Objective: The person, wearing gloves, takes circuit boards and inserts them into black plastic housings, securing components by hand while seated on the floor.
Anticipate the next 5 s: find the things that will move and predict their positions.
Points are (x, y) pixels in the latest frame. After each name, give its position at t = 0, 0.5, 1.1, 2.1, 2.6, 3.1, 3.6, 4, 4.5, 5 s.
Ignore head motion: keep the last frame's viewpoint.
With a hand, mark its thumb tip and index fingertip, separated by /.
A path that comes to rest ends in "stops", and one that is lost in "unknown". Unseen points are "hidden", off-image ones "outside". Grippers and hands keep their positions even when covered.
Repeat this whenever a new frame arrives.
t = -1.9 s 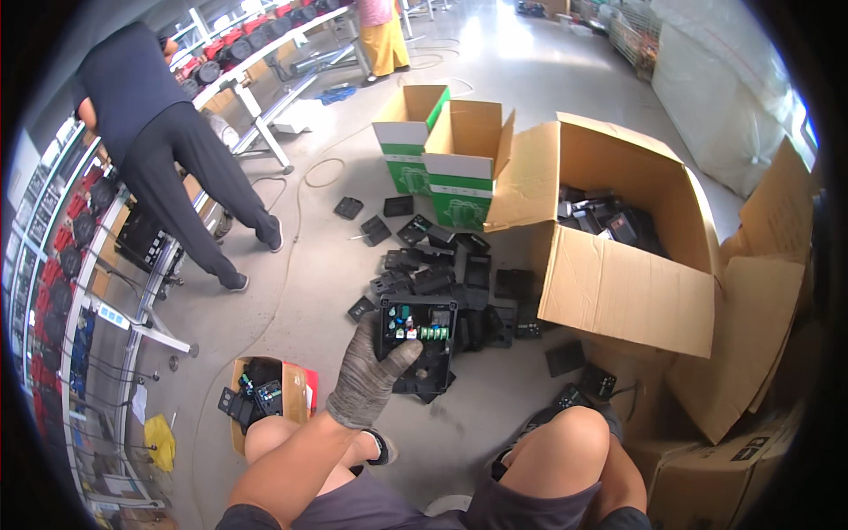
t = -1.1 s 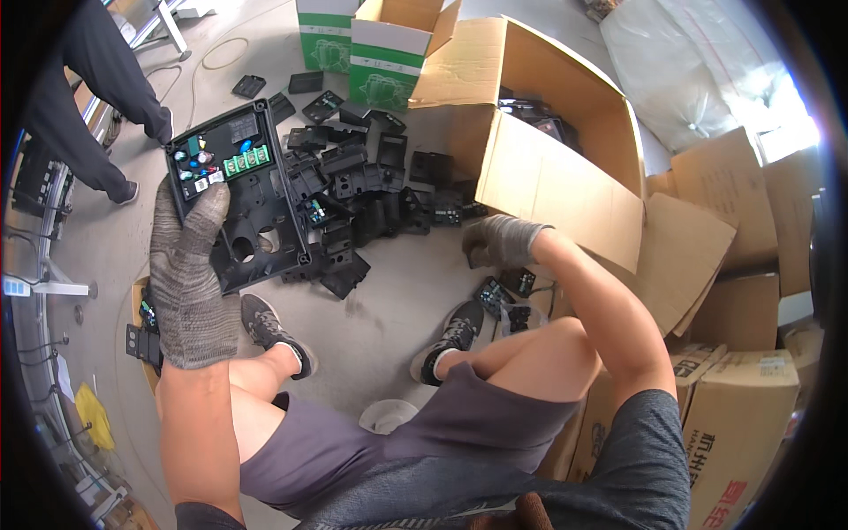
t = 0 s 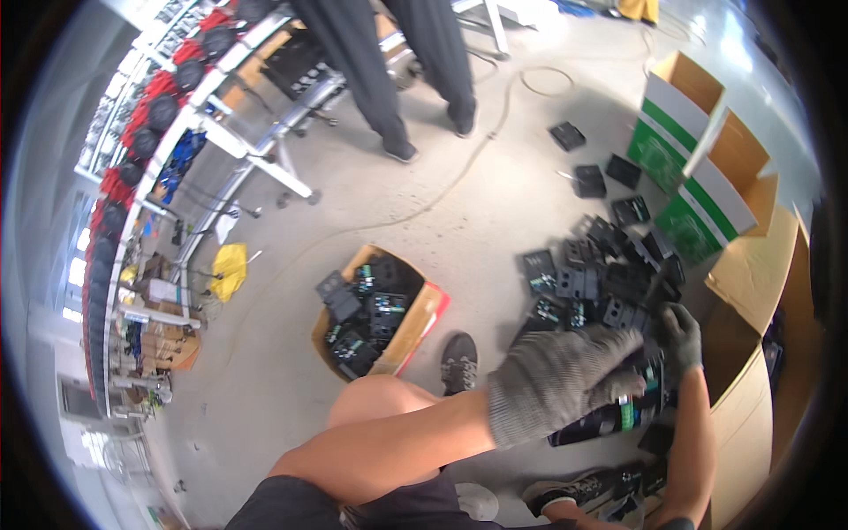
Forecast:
black plastic housing with circuit board: (612, 404) (569, 506) (576, 491) (556, 500) (555, 499) (553, 503) (551, 502) (548, 503) (548, 500) (563, 467)
small black cable gland: hidden (645, 453) (644, 458) (616, 468) (615, 469) (615, 467) (610, 462) (605, 467) (606, 462) (643, 445)
left hand: (639, 381)/(631, 338) (624, 481)/(632, 449) (622, 464)/(637, 431) (600, 485)/(623, 449) (598, 481)/(617, 442) (598, 480)/(619, 442) (598, 479)/(618, 447) (596, 478)/(617, 448) (596, 476)/(610, 442) (606, 447)/(603, 414)
right hand: (666, 308)/(662, 305) (640, 462)/(661, 453) (657, 459)/(645, 454) (629, 476)/(626, 452) (635, 479)/(629, 451) (625, 475)/(614, 447) (618, 471)/(628, 436) (629, 463)/(623, 442) (632, 467)/(632, 444) (654, 447)/(647, 444)

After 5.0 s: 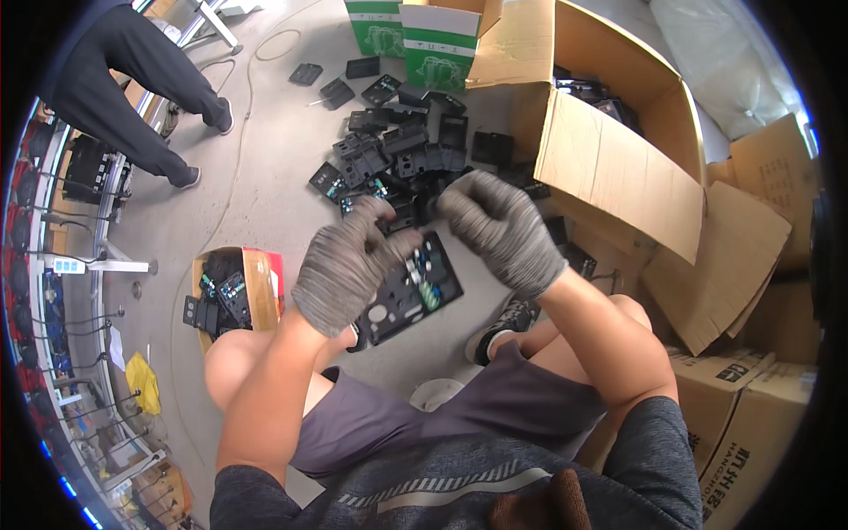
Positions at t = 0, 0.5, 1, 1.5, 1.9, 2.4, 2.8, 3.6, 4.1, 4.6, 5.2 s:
black plastic housing with circuit board: (404, 288) (380, 207) (396, 222) (379, 220) (378, 221) (390, 234) (390, 232) (389, 230) (391, 229) (395, 233) (400, 250)
small black cable gland: (437, 208) (432, 227) (442, 226) (452, 226) (440, 217) (446, 238) (449, 233) (448, 230) (452, 229) (452, 235) (462, 255)
left hand: (418, 241)/(396, 223) (386, 201)/(350, 174) (417, 226)/(366, 183) (406, 213)/(365, 174) (409, 216)/(367, 164) (423, 234)/(381, 176) (423, 231)/(379, 177) (425, 230)/(375, 169) (427, 232)/(374, 165) (430, 234)/(387, 172) (439, 266)/(367, 176)
right hand: (445, 199)/(446, 207) (435, 219)/(442, 227) (427, 213)/(445, 221) (461, 229)/(450, 195) (443, 229)/(437, 195) (437, 241)/(443, 231) (452, 245)/(448, 206) (448, 241)/(455, 204) (453, 243)/(452, 207) (458, 253)/(453, 217) (452, 266)/(455, 244)

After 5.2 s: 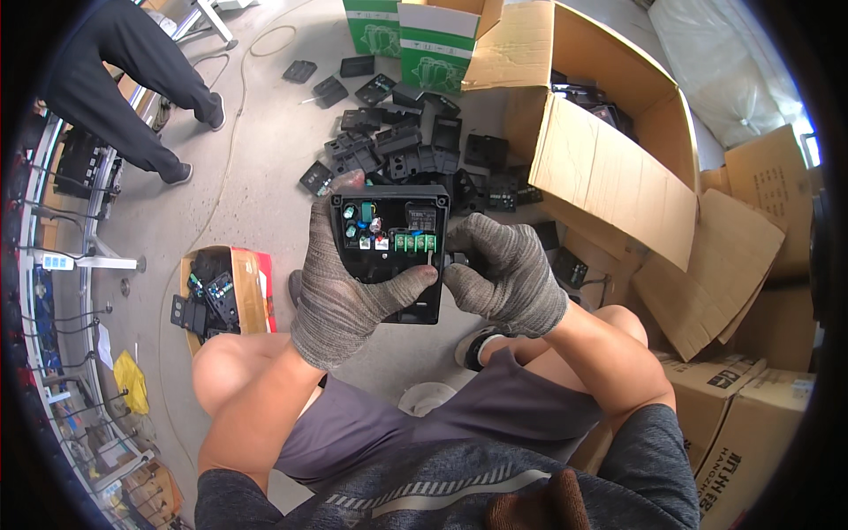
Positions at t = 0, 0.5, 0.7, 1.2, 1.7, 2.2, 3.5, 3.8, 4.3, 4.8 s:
black plastic housing with circuit board: (391, 253) (400, 234) (322, 163) (177, 370) (203, 310) (203, 310) (203, 310) (203, 310) hidden hidden
black plastic housing with circuit board: hidden hidden hidden hidden hidden (540, 284) (495, 210) (495, 218) (400, 182) (351, 182)
flat black plastic cover: (545, 236) (545, 236) (545, 236) (545, 236) (545, 236) (545, 236) (545, 236) (545, 236) (545, 236) (529, 244)
left hand: (431, 271)/(359, 177) (431, 264)/(364, 173) (343, 171)/(284, 116) (194, 335)/(190, 338) (209, 312)/(209, 312) (283, 206)/(280, 175) (437, 146)/(474, 159) (434, 149)/(479, 153) (374, 167)/(352, 133) (339, 155)/(323, 141)
right hand: (445, 270)/(448, 248) (445, 250)/(442, 253) (490, 198)/(462, 192) (507, 201)/(497, 198) (582, 182)/(571, 172) (550, 286)/(554, 270) (537, 266)/(504, 167) (517, 257)/(508, 143) (556, 244)/(549, 224) (544, 238)/(539, 212)

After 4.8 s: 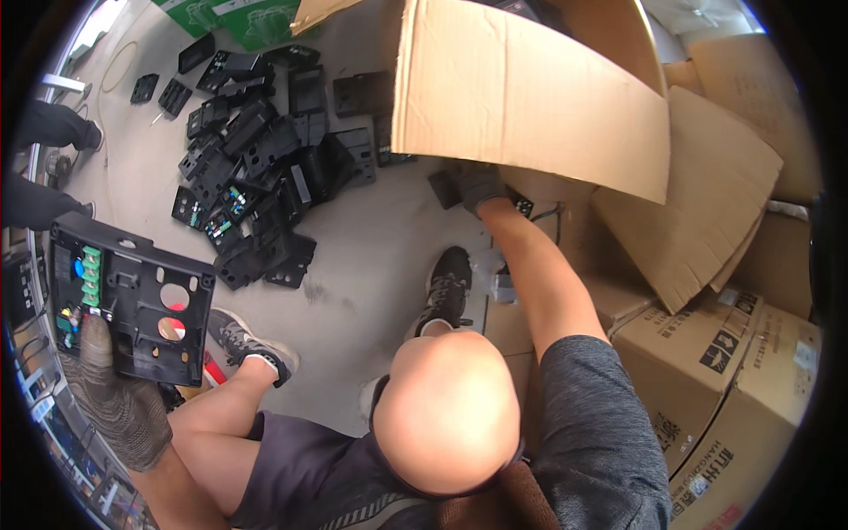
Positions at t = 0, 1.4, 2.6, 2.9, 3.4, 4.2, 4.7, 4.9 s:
black plastic housing with circuit board: (132, 302) (115, 332) (123, 311) (131, 319) (124, 315) (155, 300) (148, 312) (136, 318)
black cover with white label: hidden hidden (273, 204) (273, 204) (290, 204) outside hidden hidden
black cover with red label: hidden hidden hidden hidden hidden (369, 153) (358, 150) (334, 184)
left hand: (91, 309)/(93, 265) (77, 350)/(102, 304) (91, 325)/(121, 288) (75, 340)/(98, 300) (75, 350)/(109, 295) (107, 321)/(126, 283) (103, 333)/(112, 289) (92, 341)/(108, 288)
right hand: (464, 175)/(450, 145) (366, 146)/(368, 122) (321, 131)/(334, 111) (351, 152)/(352, 144) (327, 189)/(328, 185) (360, 140)/(378, 106) (351, 151)/(368, 124) (355, 159)/(335, 166)

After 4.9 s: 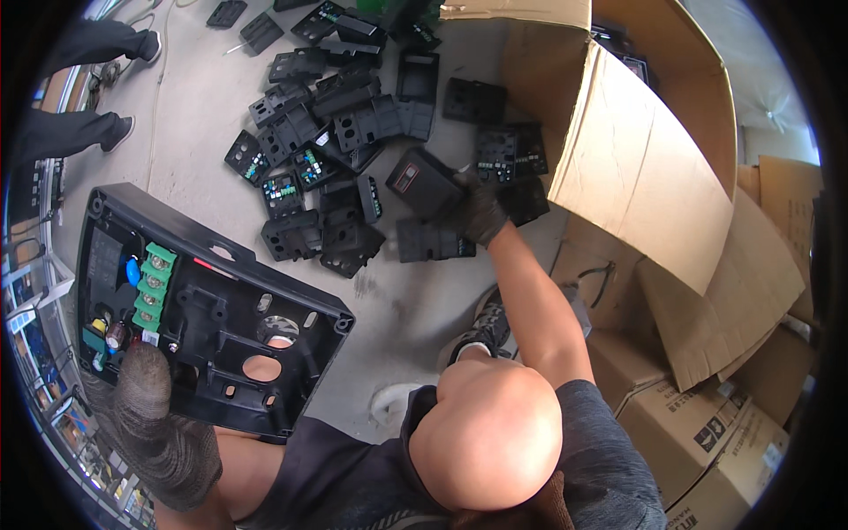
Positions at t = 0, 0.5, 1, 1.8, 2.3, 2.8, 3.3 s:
black plastic housing with circuit board: (209, 315) (198, 321) (199, 307) (190, 313) (208, 318) (152, 280) (119, 290)
black cover with red label: (425, 184) (397, 167) (408, 166) (361, 99) outside hidden hidden
left hand: (137, 348)/(161, 254) (122, 352)/(154, 279) (121, 319)/(143, 263) (131, 344)/(110, 274) (149, 354)/(113, 294) (97, 303)/(94, 255) (82, 300)/(89, 251)
right hand: (458, 167)/(430, 165) (416, 175)/(434, 135) (427, 193)/(417, 136) (372, 147)/(383, 78) outside (369, 32)/(347, 12) (389, 27)/(386, 7)

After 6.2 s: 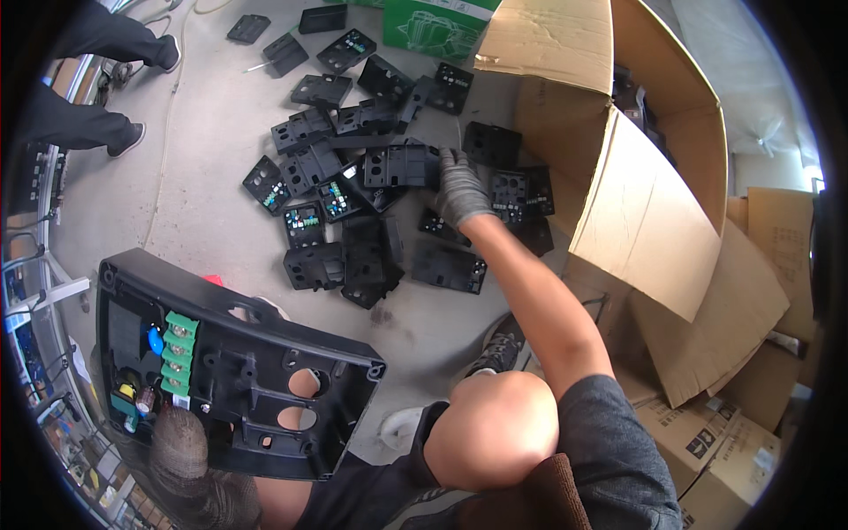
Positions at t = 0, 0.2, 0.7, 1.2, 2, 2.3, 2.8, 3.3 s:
black plastic housing with circuit board: hidden (229, 367) (239, 364) (148, 362) (89, 269) (146, 224) (300, 323) (358, 435)
deep black plastic cover: hidden hidden (424, 155) (464, 134) hidden hidden hidden hidden
small clear plastic bag of parts: (553, 340) (553, 340) (553, 340) (553, 340) (553, 340) (555, 342) (556, 334) (594, 402)
right hand: (434, 187)/(447, 138) (432, 194)/(441, 141) (438, 166)/(453, 151) (505, 141)/(513, 131) (598, 311)/(597, 302) (562, 339)/(560, 333) (544, 329)/(553, 328) (648, 366)/(639, 361)

